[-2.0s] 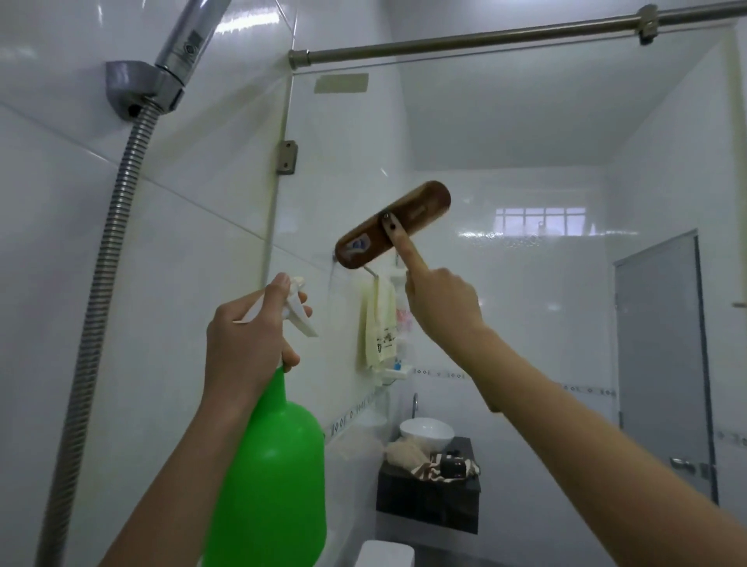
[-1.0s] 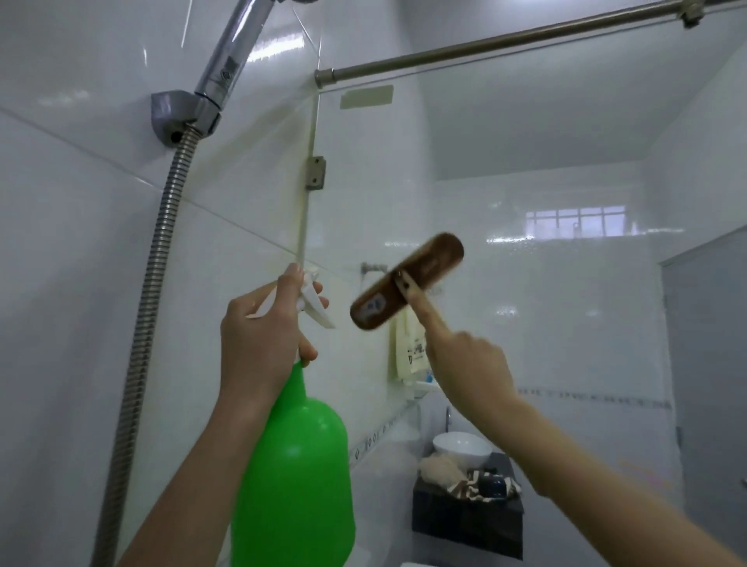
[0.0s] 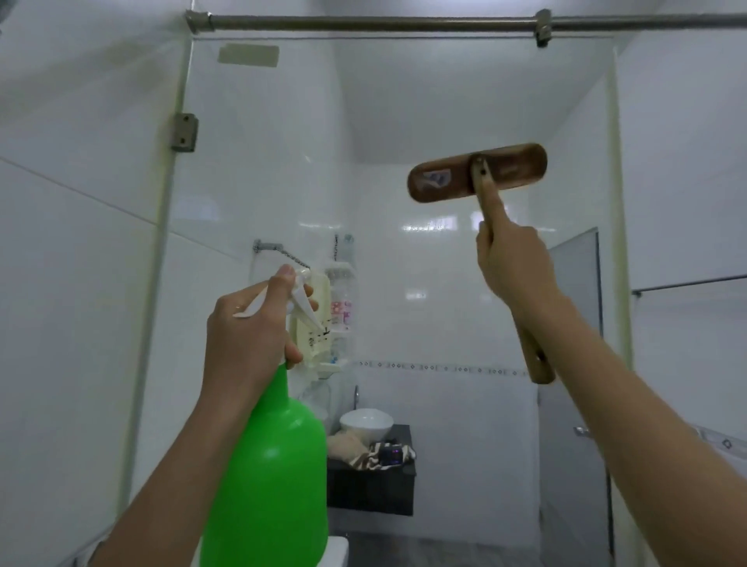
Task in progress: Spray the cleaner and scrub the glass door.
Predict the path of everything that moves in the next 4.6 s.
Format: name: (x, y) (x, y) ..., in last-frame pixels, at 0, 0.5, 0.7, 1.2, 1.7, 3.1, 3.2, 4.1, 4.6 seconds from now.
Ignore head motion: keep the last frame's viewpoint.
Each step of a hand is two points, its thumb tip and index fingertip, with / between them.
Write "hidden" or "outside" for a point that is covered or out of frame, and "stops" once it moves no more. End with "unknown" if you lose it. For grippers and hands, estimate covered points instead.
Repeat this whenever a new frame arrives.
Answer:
green spray bottle: (272, 444) (319, 452) (333, 460) (326, 508) (177, 546) outside outside outside outside
brown long-handled scrub brush: (480, 174) (541, 243) (564, 306) (507, 273) (365, 303) (310, 535) (312, 513) (432, 538) (466, 460)
left hand: (284, 259)/(304, 275) (337, 261)/(349, 274) (348, 270)/(361, 285) (341, 314)/(372, 332) (193, 334)/(234, 350) (71, 544)/(130, 562) outside outside outside
right hand: (485, 224)/(491, 168) (541, 306)/(553, 250) (565, 362)/(577, 303) (516, 331)/(525, 274) (378, 381)/(375, 318) outside/(319, 566) outside/(317, 538) outside/(438, 565) (463, 549)/(480, 492)

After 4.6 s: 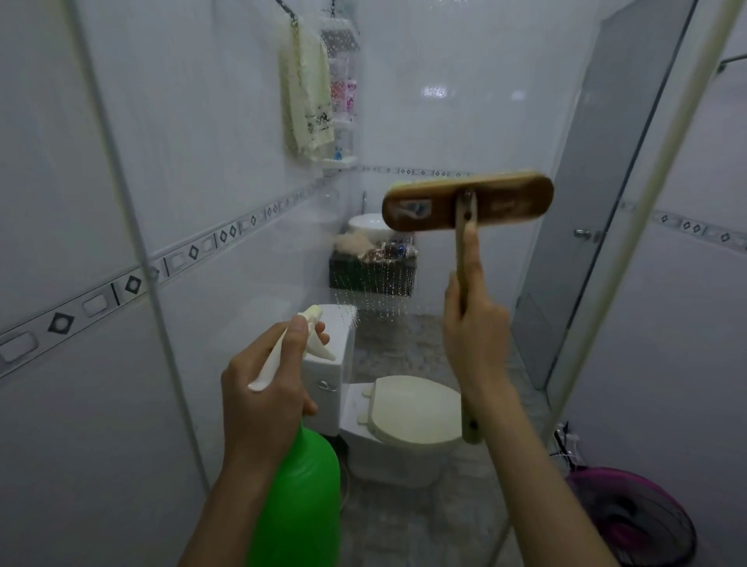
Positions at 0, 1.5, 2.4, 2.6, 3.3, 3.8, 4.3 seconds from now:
green spray bottle: (301, 468) (223, 464) (78, 482) (61, 484) (131, 514) (255, 560) outside
brown long-handled scrub brush: (467, 203) (384, 295) (231, 281) (200, 236) (360, 342) (413, 358) (460, 393)
left hand: (293, 319)/(324, 329) (208, 316)/(252, 325) (33, 335)/(104, 340) (4, 344)/(84, 343) (114, 364)/(158, 364) (271, 422)/(283, 422) (320, 463)/(325, 472)
right hand: (450, 279)/(475, 233) (387, 366)/(387, 317) (258, 343)/(230, 292) (238, 309)/(207, 258) (374, 416)/(364, 361) (415, 423)/(419, 381) (449, 451)/(463, 413)

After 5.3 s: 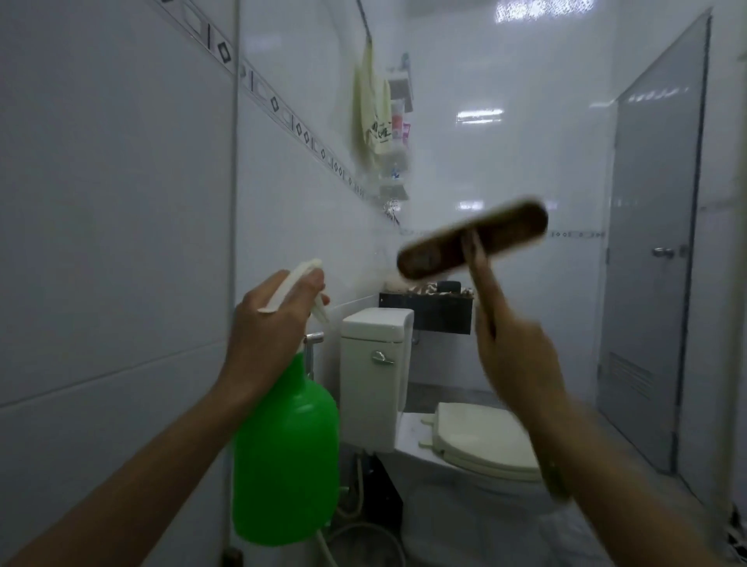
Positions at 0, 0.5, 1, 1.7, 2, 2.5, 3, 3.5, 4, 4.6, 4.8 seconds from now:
green spray bottle: (288, 421) (175, 430) (144, 420) (134, 401) (135, 393) (218, 429) (299, 455) (394, 464) (433, 474) outside outside
brown long-handled scrub brush: (473, 241) (433, 318) (327, 263) (297, 250) (290, 188) (468, 242) (589, 247) (657, 222) (674, 159) (648, 344) outside
left hand: (312, 270)/(323, 291) (233, 259)/(248, 285) (188, 239)/(207, 266) (153, 227)/(175, 256) (153, 220)/(178, 253) (245, 272)/(268, 296) (325, 289)/(352, 307) (415, 296)/(441, 319) (449, 311)/(472, 331) (482, 484)/(492, 487) (452, 544)/(481, 564)
right hand: (473, 306)/(486, 249) (442, 385)/(447, 326) (350, 310)/(333, 256) (326, 300)/(309, 251) (323, 237)/(305, 187) (480, 301)/(487, 244) (597, 306)/(609, 246) (658, 280)/(675, 220) (680, 212)/(700, 150) (642, 403)/(669, 356) outside

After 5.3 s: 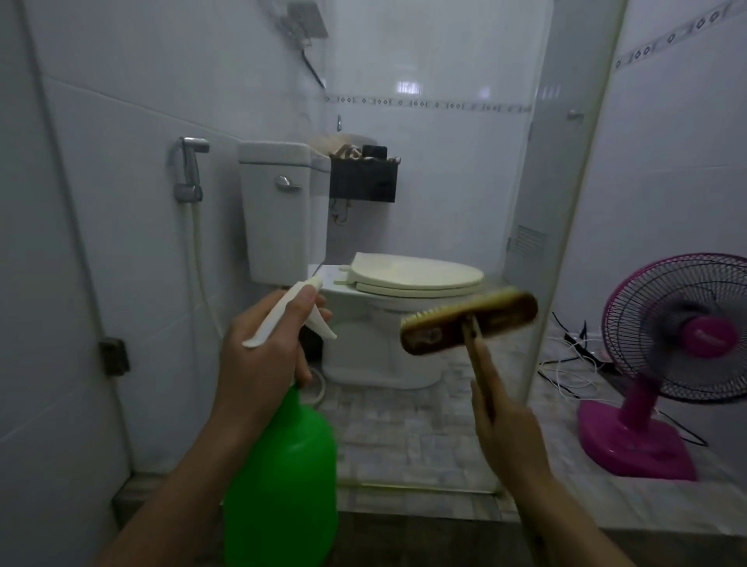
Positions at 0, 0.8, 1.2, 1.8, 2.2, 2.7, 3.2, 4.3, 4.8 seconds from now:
green spray bottle: (286, 442) (175, 407) (70, 424) outside outside outside outside outside outside
brown long-handled scrub brush: (469, 324) (377, 143) (268, 147) (276, 281) (228, 311) (245, 388) (228, 438) (154, 447) (175, 425)
left hand: (307, 284)/(331, 307) (179, 245)/(207, 264) (64, 239)/(100, 256) outside outside outside outside (73, 463)/(95, 472) (88, 456)/(104, 464)
right hand: (468, 387)/(478, 337) (398, 211)/(395, 147) (306, 211)/(283, 150) (311, 353)/(285, 290) (273, 383)/(236, 322) (290, 470)/(245, 404) (269, 489)/(225, 446) (198, 488)/(153, 451) (219, 478)/(172, 437)

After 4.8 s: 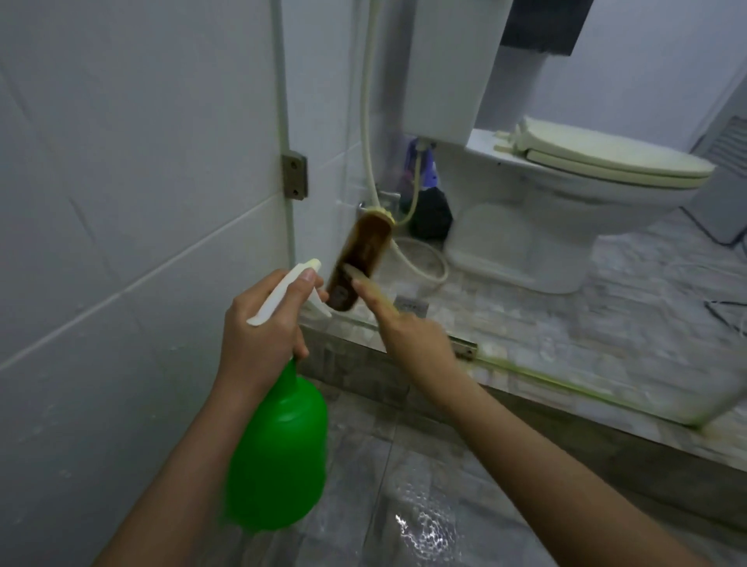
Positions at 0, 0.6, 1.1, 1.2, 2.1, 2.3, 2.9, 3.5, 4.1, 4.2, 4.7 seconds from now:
green spray bottle: (282, 409) (360, 430) (395, 436) (396, 437) (421, 427) (413, 411) (436, 400) (504, 422) (517, 428) (503, 425) (406, 393)
brown long-handled scrub brush: (358, 262) (542, 384) (622, 408) (655, 422) (586, 325) (587, 286) (591, 305) outside outside outside (575, 200)
left hand: (307, 266)/(323, 278) (391, 297)/(408, 308) (426, 306)/(447, 320) (430, 309)/(448, 323) (459, 303)/(472, 316) (449, 282)/(465, 297) (463, 260)/(484, 277) (544, 290)/(555, 310) (556, 293)/(575, 310) (540, 285)/(558, 303) (433, 241)/(456, 261)
right hand: (395, 326)/(360, 273) (534, 429)/(554, 389) (602, 453)/(631, 415) (635, 469)/(675, 435) (558, 384)/(596, 341) (559, 354)/(597, 310) (568, 367)/(603, 322) outside outside (738, 316)/outside (558, 281)/(585, 225)

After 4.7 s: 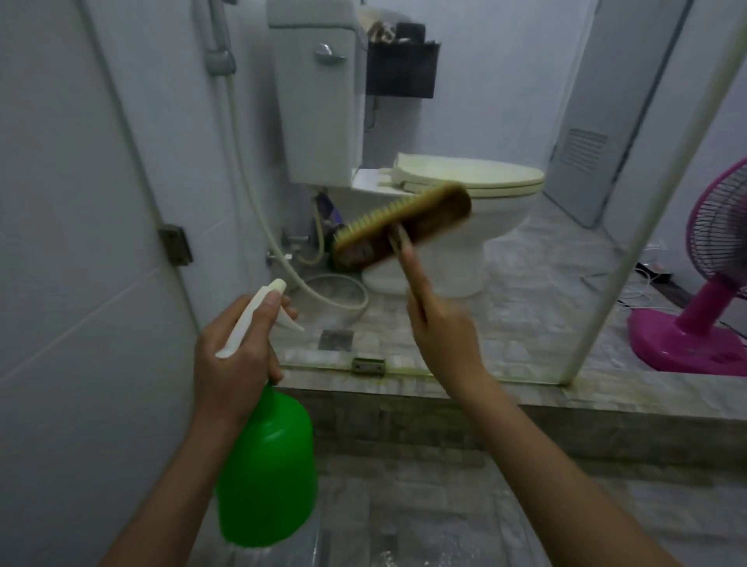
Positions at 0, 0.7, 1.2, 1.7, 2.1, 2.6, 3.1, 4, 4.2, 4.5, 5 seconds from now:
green spray bottle: (268, 421) (219, 458) (210, 482) (186, 483) (213, 480) (287, 475) (333, 484) (305, 505) (315, 505) (331, 501) (363, 494)
brown long-handled scrub brush: (400, 230) (312, 286) (321, 329) (296, 336) (387, 341) (478, 350) (473, 348) (501, 385) (425, 379) (516, 387) (523, 388)
left hand: (272, 288)/(294, 301) (225, 324)/(250, 331) (214, 357)/(236, 363) (194, 373)/(214, 373) (212, 373)/(231, 369) (287, 366)/(307, 366) (343, 373)/(361, 376) (314, 391)/(333, 395) (325, 392)/(345, 394) (341, 390)/(359, 396) (375, 386)/(393, 393)
right hand: (408, 295)/(411, 249) (338, 346)/(315, 298) (368, 379)/(323, 339) (344, 396)/(296, 351) (445, 382)/(396, 349) (536, 423)/(481, 368) (527, 407)/(478, 362) (499, 422)/(509, 383) (426, 425)/(430, 381) (507, 426)/(518, 386) (520, 421)/(526, 383)

